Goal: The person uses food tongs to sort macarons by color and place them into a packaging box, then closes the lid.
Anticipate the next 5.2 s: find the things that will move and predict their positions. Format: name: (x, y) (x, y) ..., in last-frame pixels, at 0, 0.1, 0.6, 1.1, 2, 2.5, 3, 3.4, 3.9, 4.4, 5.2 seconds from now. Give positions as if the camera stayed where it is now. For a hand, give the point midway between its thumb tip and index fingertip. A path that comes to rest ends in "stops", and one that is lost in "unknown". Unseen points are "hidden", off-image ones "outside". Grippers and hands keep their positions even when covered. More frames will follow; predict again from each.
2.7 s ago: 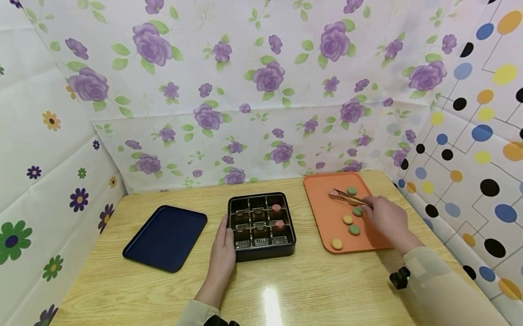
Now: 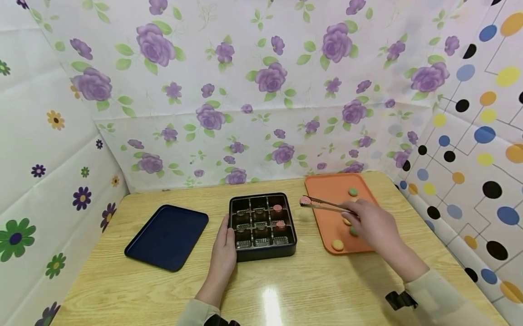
metal food tongs: (328, 206) (328, 206) (320, 212) (312, 222) (307, 229) (308, 232) (307, 232) (314, 228) (327, 220) (342, 211) (362, 206)
pink macaron: (306, 200) (304, 201) (296, 208) (285, 219) (281, 229) (282, 232) (281, 238) stops
right hand: (335, 211) (333, 212) (327, 217) (319, 225) (312, 231) (314, 232) (315, 233) (318, 231) (333, 224) (348, 217) (366, 213)

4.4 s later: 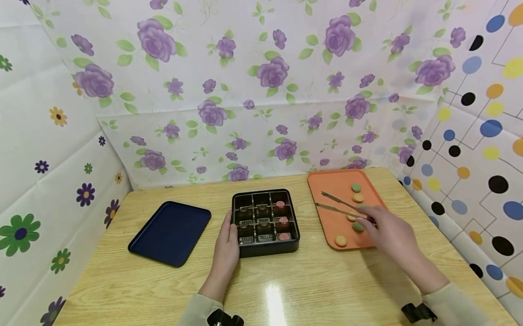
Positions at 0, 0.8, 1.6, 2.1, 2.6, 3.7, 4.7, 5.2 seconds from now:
metal food tongs: (345, 207) (365, 202) (378, 205) (379, 204) (377, 203) (368, 199) (328, 195) (313, 196)
yellow macaron: (358, 197) (358, 197) (358, 197) (358, 197) (357, 198) (346, 190) (306, 188) (290, 189)
right hand: (351, 214) (369, 210) (383, 211) (385, 211) (383, 209) (372, 205) (332, 199) (318, 199)

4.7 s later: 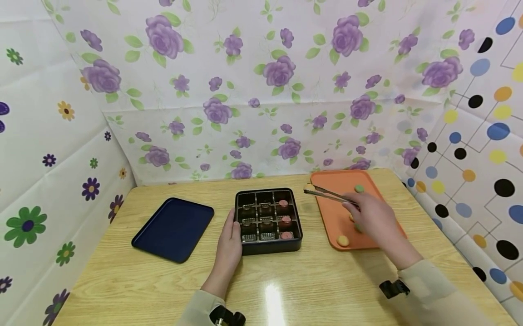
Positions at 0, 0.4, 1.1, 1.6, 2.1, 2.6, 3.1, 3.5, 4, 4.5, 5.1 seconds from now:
metal food tongs: (332, 195) (317, 196) (294, 198) (289, 200) (288, 200) (288, 200) (300, 199) (317, 198) (337, 198) (354, 201) (366, 207)
yellow macaron: (310, 187) (294, 188) (272, 192) (267, 196) (265, 196) (264, 205) stops
right hand: (336, 200) (322, 199) (300, 201) (294, 202) (292, 203) (293, 203) (305, 204) (318, 203) (341, 205) (357, 209) (370, 215)

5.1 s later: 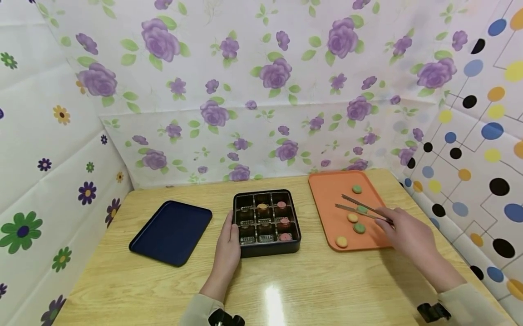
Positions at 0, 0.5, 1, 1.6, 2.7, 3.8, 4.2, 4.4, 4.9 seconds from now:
metal food tongs: (364, 207) (371, 215) (376, 221) (377, 222) (378, 222) (359, 213) (349, 210) (340, 209) (320, 206)
yellow macaron: (352, 217) (352, 217) (352, 217) (352, 217) (352, 216) (334, 207) (324, 203) (316, 202) (296, 201)
right hand: (367, 215) (375, 221) (380, 225) (381, 228) (382, 228) (363, 220) (353, 214) (346, 214) (327, 212)

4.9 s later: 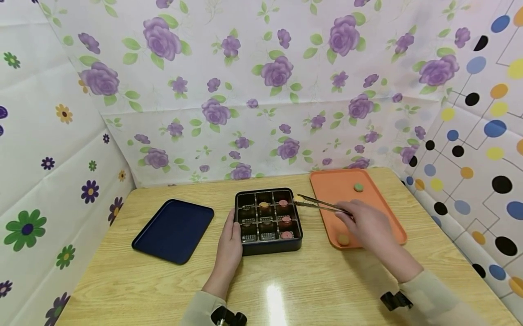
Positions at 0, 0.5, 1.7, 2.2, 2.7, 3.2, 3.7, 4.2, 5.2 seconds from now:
metal food tongs: (322, 205) (304, 208) (291, 214) (294, 213) (313, 211) (328, 210) (343, 215) (358, 218) (372, 226)
yellow macaron: (297, 199) (280, 204) (266, 213) stops
right hand: (328, 211) (311, 211) (297, 216) (301, 215) (318, 214) (333, 215) (349, 218) (362, 221) (374, 227)

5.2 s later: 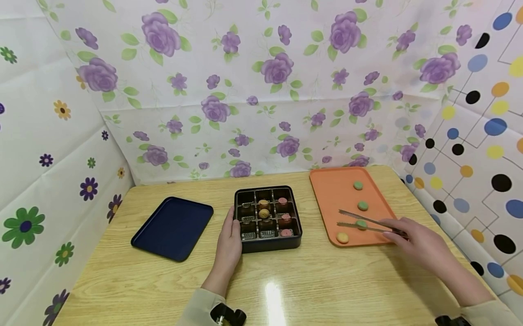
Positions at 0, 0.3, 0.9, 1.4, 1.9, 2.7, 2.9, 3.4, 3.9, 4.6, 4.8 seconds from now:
metal food tongs: (371, 225) (372, 228) (373, 234) (374, 236) (373, 235) (373, 232) (373, 230) (370, 224) (360, 219) (342, 217) (338, 217)
yellow macaron: (342, 237) (342, 237) (342, 237) (342, 235) (342, 232) (344, 226) (344, 223) (341, 217) (331, 212) (314, 213) (310, 212)
right hand: (373, 225) (375, 230) (376, 234) (376, 237) (375, 235) (375, 233) (375, 231) (373, 225) (363, 221) (348, 218) (344, 219)

